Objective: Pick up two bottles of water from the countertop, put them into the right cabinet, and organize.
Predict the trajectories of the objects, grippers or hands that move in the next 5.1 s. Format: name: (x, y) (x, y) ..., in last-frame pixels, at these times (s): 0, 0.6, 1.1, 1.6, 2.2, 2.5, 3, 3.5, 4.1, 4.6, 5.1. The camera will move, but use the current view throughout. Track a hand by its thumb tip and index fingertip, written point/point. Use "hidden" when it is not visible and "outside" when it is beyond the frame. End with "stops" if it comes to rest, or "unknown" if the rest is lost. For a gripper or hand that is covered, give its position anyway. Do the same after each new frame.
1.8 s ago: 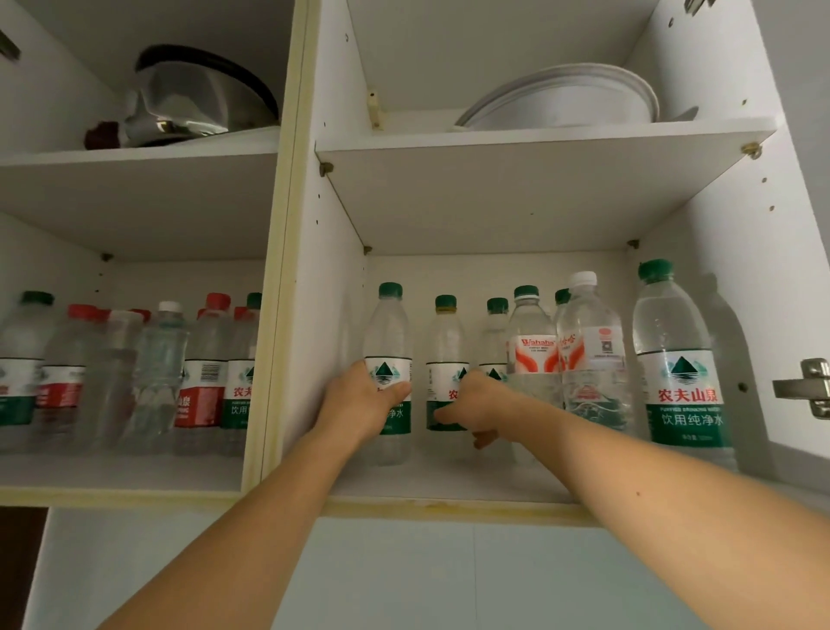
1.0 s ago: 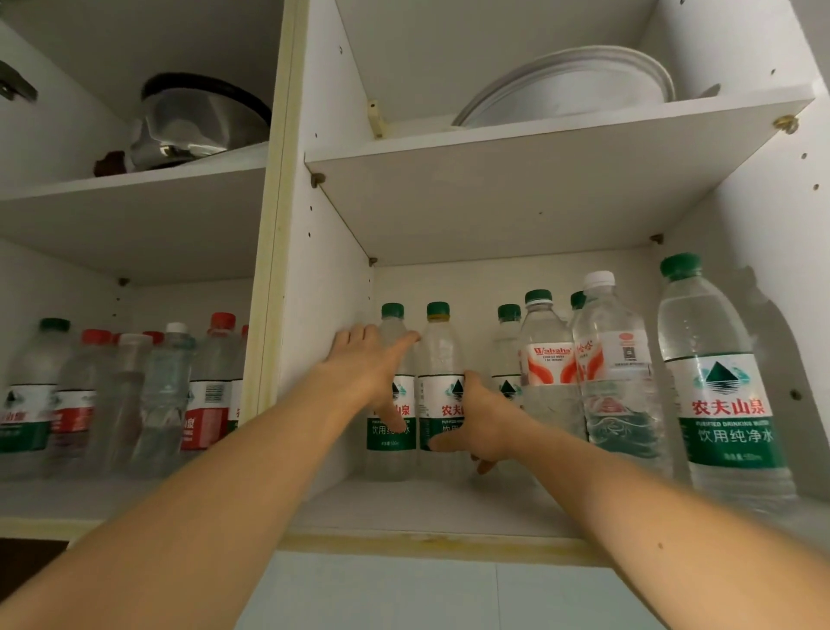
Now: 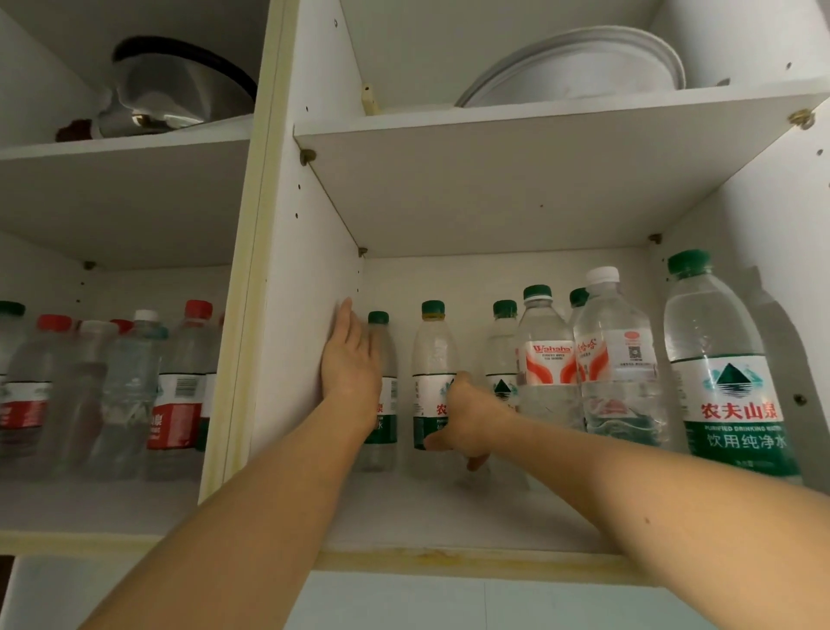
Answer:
green-label water bottle with yellowish neck: (434, 390) (417, 392) (416, 391) (423, 387) stops
red-label Wahaha bottle with white cap: (617, 373) (617, 373) (617, 373) (617, 373) (617, 373) (617, 373) (617, 373) (632, 383) (683, 380) stops
green-label water bottle: (721, 382) (721, 382) (721, 382) (721, 382) (721, 382) (721, 382) (745, 377) (745, 377) (761, 373) stops
left hand: (373, 397)/(373, 325) (374, 408)/(374, 324) (372, 399)/(369, 325) (413, 377)/(396, 320) (441, 437)/(442, 360) (430, 439)/(440, 362) (520, 390)/(496, 313) (700, 402)/(621, 351) (754, 418)/(696, 363) (595, 373)/(512, 312) (574, 400)/(502, 340)
right hand: (424, 442)/(447, 387) (408, 437)/(435, 396) (405, 438)/(433, 392) (471, 393)/(454, 370) (605, 422)/(637, 324) (622, 425)/(654, 333) (716, 434)/(808, 326) (725, 432)/(818, 325) (749, 428)/outside (754, 435)/(820, 335) (758, 440)/(809, 340)

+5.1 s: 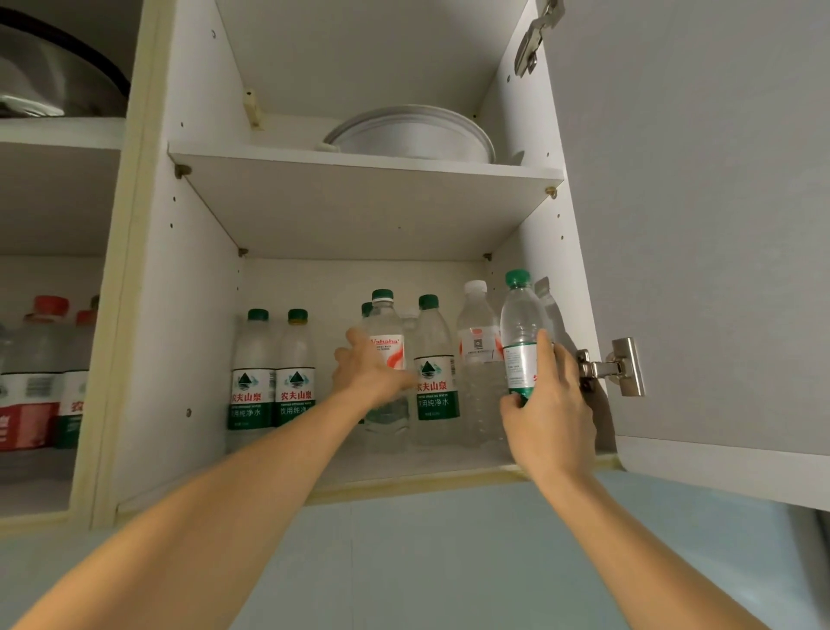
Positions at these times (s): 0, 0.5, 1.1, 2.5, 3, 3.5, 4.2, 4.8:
green-label water bottle: (366, 318) (366, 318) (366, 318) (371, 377) (372, 378) (374, 376) (351, 380) (361, 374)
red-label Wahaha bottle with green cap: (385, 369) (285, 374) (247, 376) (324, 386) (326, 387) (333, 385) (341, 372) (338, 374)
left hand: (414, 380)/(364, 335) (314, 388)/(267, 340) (272, 386)/(223, 342) (337, 382)/(320, 371) (343, 407)/(331, 387) (348, 399)/(335, 383) (344, 438)/(329, 336) (356, 395)/(328, 349)
right hand: (514, 399)/(540, 335) (489, 373)/(549, 328) (384, 372)/(396, 321) (366, 375)/(379, 349) (365, 383)/(376, 368) (365, 390)/(375, 366) (334, 388)/(351, 350) (338, 386)/(359, 359)

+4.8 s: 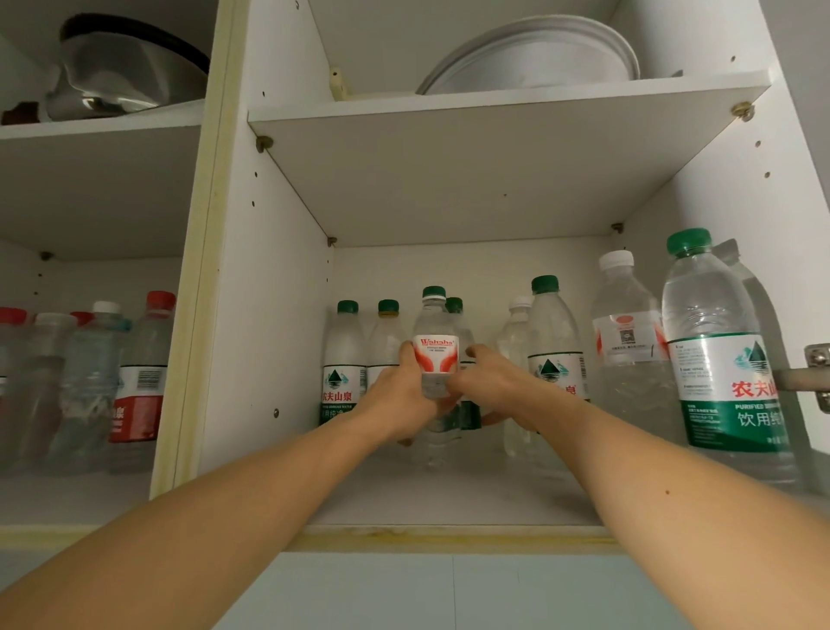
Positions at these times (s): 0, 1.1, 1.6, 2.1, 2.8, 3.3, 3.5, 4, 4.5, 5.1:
red-label Wahaha bottle with white cap: (632, 357) (632, 357) (632, 357) (632, 357) (628, 360) (602, 361) (557, 361) (366, 368) (322, 367) (322, 367)
green-label water bottle: (721, 365) (721, 365) (721, 365) (721, 365) (711, 359) (688, 361) (642, 360) (431, 371) (396, 371) (396, 371)
left hand: (457, 399)/(422, 344) (447, 409)/(431, 318) (444, 404)/(431, 317) (498, 355)/(472, 294) (684, 359)/(644, 349) (633, 392)/(592, 342) (587, 388)/(560, 338) (386, 395)/(361, 336) (422, 358)/(403, 270) (527, 378)/(521, 296)
right hand: (434, 387)/(457, 356) (471, 417)/(469, 369) (435, 424)/(470, 353) (547, 349)/(537, 302) (712, 425)/(742, 337) (681, 431)/(696, 357) (636, 443)/(632, 386) (429, 441)/(425, 398) (451, 378)/(473, 344) (542, 392)/(564, 349)

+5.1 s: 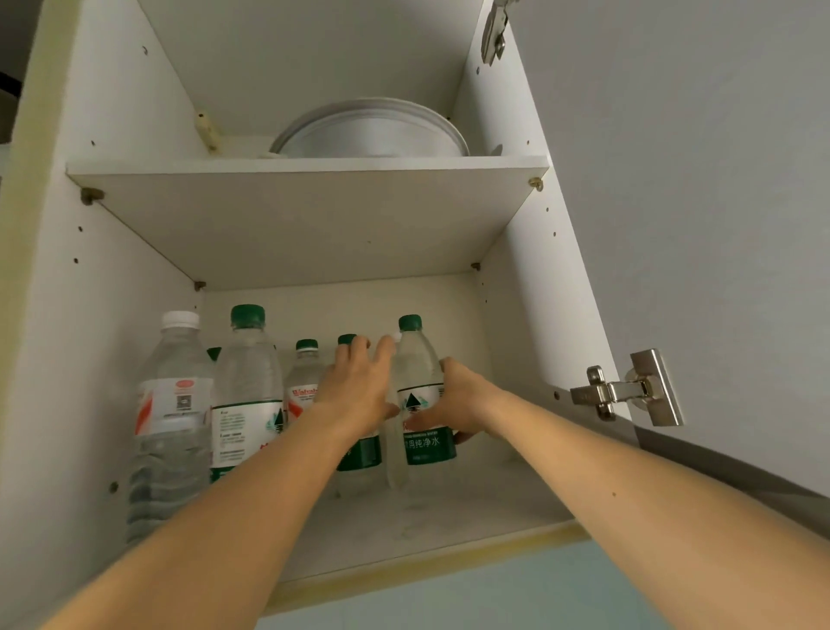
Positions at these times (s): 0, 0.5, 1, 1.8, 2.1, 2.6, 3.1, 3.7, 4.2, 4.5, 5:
green-label water bottle: (421, 403) (455, 399) (435, 403) (433, 403) stops
red-label Wahaha bottle with white cap: (172, 431) (172, 431) (172, 431) (172, 431) (172, 431) (178, 429) (228, 423) (219, 425) (216, 424) (212, 424) (209, 427)
green-label water bottle: (246, 420) (246, 420) (246, 420) (246, 420) (246, 420) (234, 428) (403, 405) (454, 401) (457, 401) (455, 403) (437, 421)
left hand: (399, 411)/(390, 334) (429, 419)/(417, 345) (411, 417)/(401, 347) (393, 431)/(396, 363) (332, 351)/(332, 283) (205, 431)/(152, 350) (249, 430)/(199, 364) (262, 498)/(192, 394) (273, 502)/(190, 399) (273, 506)/(195, 400) (268, 507)/(195, 395)
right hand: (406, 424)/(429, 380) (443, 421)/(460, 398) (430, 423)/(444, 395) (433, 453)/(451, 395) (370, 417)/(383, 355) (214, 477)/(258, 410) (395, 446)/(424, 387) (463, 432)/(477, 414) (469, 431)/(486, 409) (469, 433)/(486, 412) (443, 379)/(448, 368)

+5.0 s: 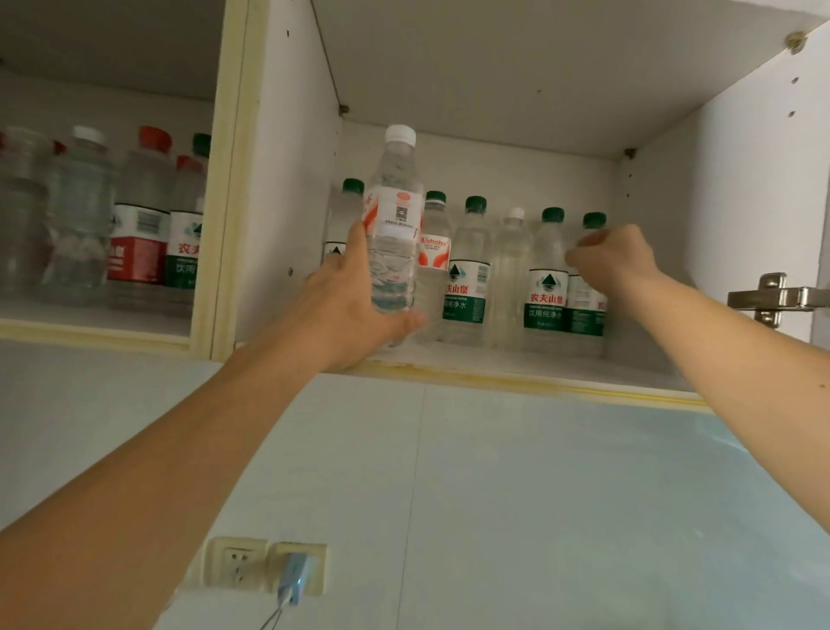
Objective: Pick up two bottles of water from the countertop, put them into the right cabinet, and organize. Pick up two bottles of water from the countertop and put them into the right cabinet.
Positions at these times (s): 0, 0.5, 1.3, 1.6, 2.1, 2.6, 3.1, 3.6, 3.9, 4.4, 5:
left hand: (430, 316)/(372, 206) (353, 300)/(348, 283) outside outside outside outside outside outside outside outside outside
right hand: (580, 258)/(582, 251) (457, 324)/(455, 297) outside outside outside outside outside outside outside outside outside

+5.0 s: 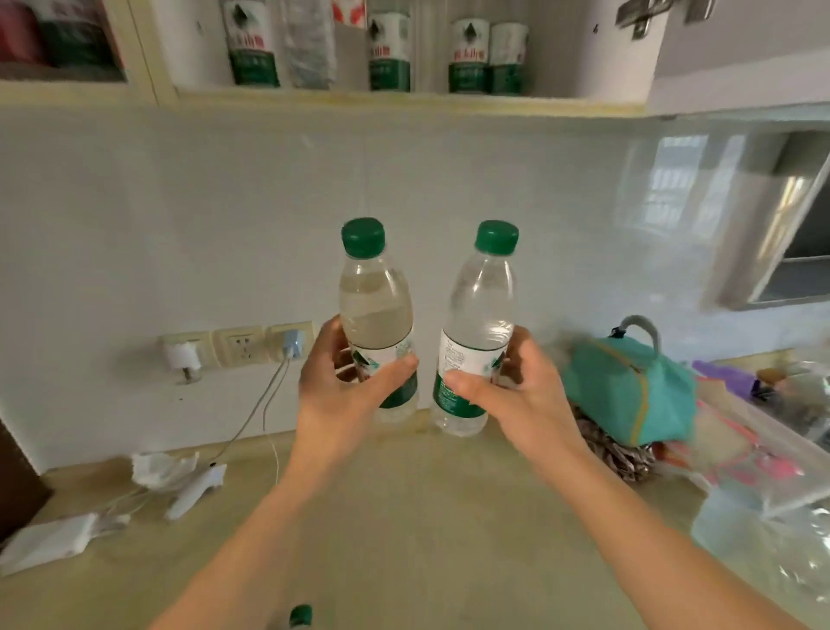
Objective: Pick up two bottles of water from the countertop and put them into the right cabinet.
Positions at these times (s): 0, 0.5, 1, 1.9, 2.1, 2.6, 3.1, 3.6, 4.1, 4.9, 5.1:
green-label bottle of yellowish water: (379, 325) outside outside outside outside outside hidden hidden hidden hidden hidden
green-label water bottle: (475, 331) outside outside outside outside outside hidden hidden hidden hidden hidden
green-label water bottle: (301, 618) (301, 618) (301, 618) (301, 618) (301, 618) (301, 618) (301, 618) (301, 618) outside outside outside
left hand: (414, 360)/(378, 324) outside outside (387, 3)/outside (378, 14)/outside outside (195, 444)/(191, 441) outside outside outside outside/(282, 591)
right hand: (448, 380)/(475, 333) outside outside (424, 17)/(435, 25) (424, 29)/(437, 33) (418, 48)/(406, 29) (273, 451)/(321, 482) outside outside outside (327, 623)/(354, 570)

